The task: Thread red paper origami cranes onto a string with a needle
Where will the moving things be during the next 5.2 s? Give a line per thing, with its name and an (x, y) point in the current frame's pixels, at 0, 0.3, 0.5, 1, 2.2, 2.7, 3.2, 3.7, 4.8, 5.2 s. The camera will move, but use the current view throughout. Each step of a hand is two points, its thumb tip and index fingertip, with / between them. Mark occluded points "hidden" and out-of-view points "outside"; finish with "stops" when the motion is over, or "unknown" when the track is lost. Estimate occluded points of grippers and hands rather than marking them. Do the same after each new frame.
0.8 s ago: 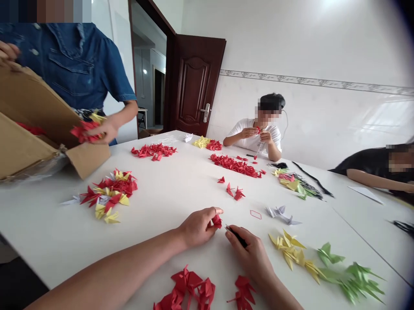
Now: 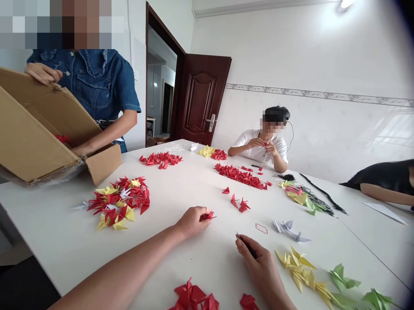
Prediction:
black needle tool with metal tip: (246, 245) (247, 245) (247, 246) (247, 245) (244, 238) (245, 238) (248, 234) (246, 234) (242, 241) (241, 242)
red paper crane: (208, 216) (207, 213) (201, 202) (179, 176) (175, 172) stops
red paper crane: hidden hidden hidden hidden hidden hidden hidden (209, 236) (225, 225) (228, 229)
left hand: (211, 220)/(213, 221) (207, 215)/(207, 219) (200, 203)/(201, 207) (180, 179)/(181, 179) (190, 231)/(196, 222) outside/(223, 307) (225, 265)/(234, 236) (208, 248)/(223, 240) (225, 225)/(230, 211) (227, 231)/(235, 221)
right hand: (237, 240)/(235, 238) (238, 241)/(235, 238) (238, 241)/(236, 238) (238, 241)/(235, 238) (242, 236)/(237, 238) (241, 236)/(236, 236) (247, 232)/(240, 233) (244, 232)/(239, 234) (235, 236)/(230, 237) (234, 236)/(230, 238)

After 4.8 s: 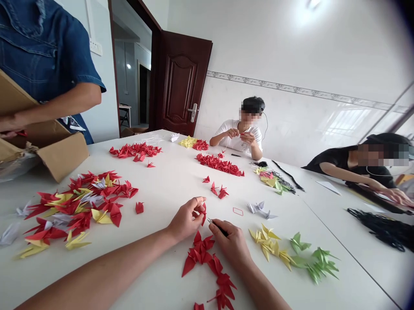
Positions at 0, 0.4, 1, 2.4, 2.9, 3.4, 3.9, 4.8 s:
red paper crane: (202, 214) (205, 217) (205, 217) (199, 212) (182, 190) (162, 173) (157, 170) (158, 170)
left hand: (203, 214)/(208, 200) (205, 220)/(212, 209) (205, 220)/(211, 210) (201, 214)/(206, 205) (182, 192)/(183, 187) (163, 177)/(159, 168) (175, 174)/(173, 171) (196, 237)/(204, 226)
right hand: (212, 224)/(208, 225) (212, 223)/(208, 225) (212, 224)/(208, 226) (212, 224)/(211, 221) (212, 224)/(211, 222) (212, 226)/(212, 222) (212, 225)/(212, 222) (217, 221)/(214, 220)

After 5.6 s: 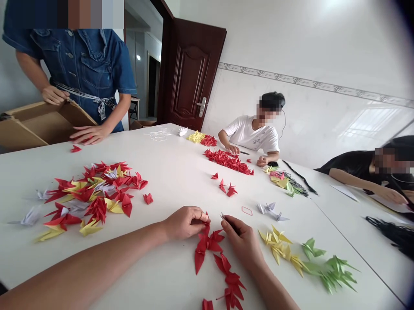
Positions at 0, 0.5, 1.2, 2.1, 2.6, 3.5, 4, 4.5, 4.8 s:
black needle tool with metal tip: (230, 224) (224, 230) (223, 230) (226, 228) (234, 220) (235, 216) (228, 229) stops
red paper crane: (206, 222) (210, 222) (211, 225) (208, 223) (215, 199) (218, 193) stops
red paper crane: hidden hidden hidden (217, 235) (217, 235) (218, 232) (212, 214) stops
left hand: (205, 227)/(213, 226) (210, 221)/(212, 221) (210, 225)/(213, 224) (207, 224)/(212, 221) (215, 199)/(217, 197) (211, 236)/(219, 237) (213, 218)/(218, 211) (213, 220)/(221, 205) (212, 221)/(221, 205)
right hand: (223, 221)/(222, 217) (218, 227)/(213, 224) (218, 227)/(212, 227) (219, 225)/(215, 221) (227, 216)/(225, 215) (230, 215)/(226, 215) (223, 225)/(217, 224) (221, 225)/(218, 230) (221, 224)/(217, 228)

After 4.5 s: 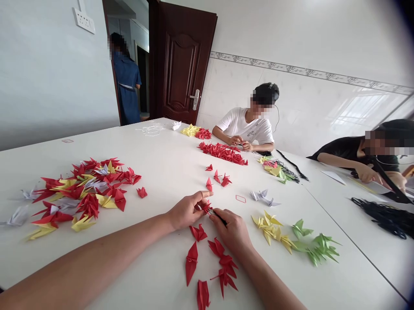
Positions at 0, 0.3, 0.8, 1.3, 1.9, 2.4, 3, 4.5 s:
black needle tool with metal tip: (219, 217) (219, 217) (220, 216) (228, 208) (226, 207) (223, 216) (218, 223) (227, 210)
red paper crane: (206, 207) (205, 206) (205, 204) (203, 182) (200, 182) (200, 182) (200, 182) hidden
red paper crane: (198, 232) (198, 232) (198, 232) (198, 232) (202, 229) (201, 212) (203, 216) (200, 184)
left hand: (205, 210)/(213, 195) (205, 211)/(213, 195) (205, 209)/(212, 194) (200, 190)/(203, 178) (194, 234)/(210, 235) (200, 212)/(204, 213) (199, 215)/(203, 215) (196, 188)/(198, 182)
right hand: (214, 214)/(211, 219) (213, 214)/(210, 218) (214, 213)/(210, 217) (222, 207)/(218, 207) (220, 207)/(217, 208) (216, 213)/(212, 211) (212, 217)/(207, 218) (222, 206)/(216, 208)

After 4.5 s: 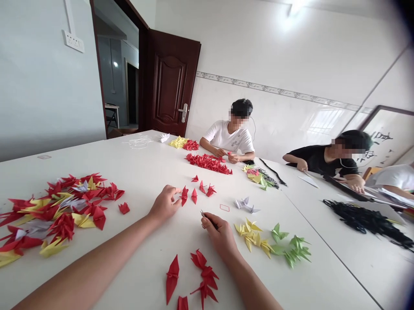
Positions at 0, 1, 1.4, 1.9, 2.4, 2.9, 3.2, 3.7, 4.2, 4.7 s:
black needle tool with metal tip: (210, 220) (209, 216) (211, 223) (210, 224) (204, 229) (205, 227) (204, 227) (205, 225) (214, 213) (213, 214)
red paper crane: (199, 259) (200, 236) (193, 220) (193, 216) (189, 216) (195, 217) (196, 217) (187, 209) (186, 203) (186, 203)
left hand: (181, 201)/(183, 195) (202, 242)/(204, 243) (199, 223)/(200, 217) (199, 223)/(199, 210) (192, 221)/(197, 205) (191, 221)/(201, 205) (190, 222)/(202, 206) (190, 214)/(194, 200) (206, 269)/(217, 253) (207, 265)/(212, 260)
right hand: (204, 218)/(200, 219) (207, 213)/(201, 215) (202, 220)/(199, 215) (201, 223)/(199, 218) (196, 227)/(192, 224) (198, 223)/(192, 225) (198, 223)/(192, 225) (198, 221)/(194, 226) (213, 208)/(207, 215) (211, 210)/(205, 215)

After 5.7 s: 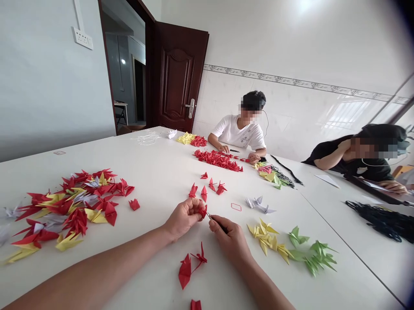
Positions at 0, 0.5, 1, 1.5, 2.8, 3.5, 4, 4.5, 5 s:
red paper crane: (201, 209) (202, 211) (205, 212) (204, 211) (189, 200) stops
red paper crane: (201, 257) (201, 257) (201, 257) (201, 257) (200, 249) (197, 229) (198, 218) (200, 215) (206, 221)
left hand: (204, 215)/(205, 209) (201, 221)/(202, 220) (203, 224)/(204, 225) (203, 222)/(205, 222) (204, 261)/(218, 255) (210, 222)/(209, 220) (204, 228)/(210, 215) (201, 219)/(206, 206) (207, 226)/(212, 213)

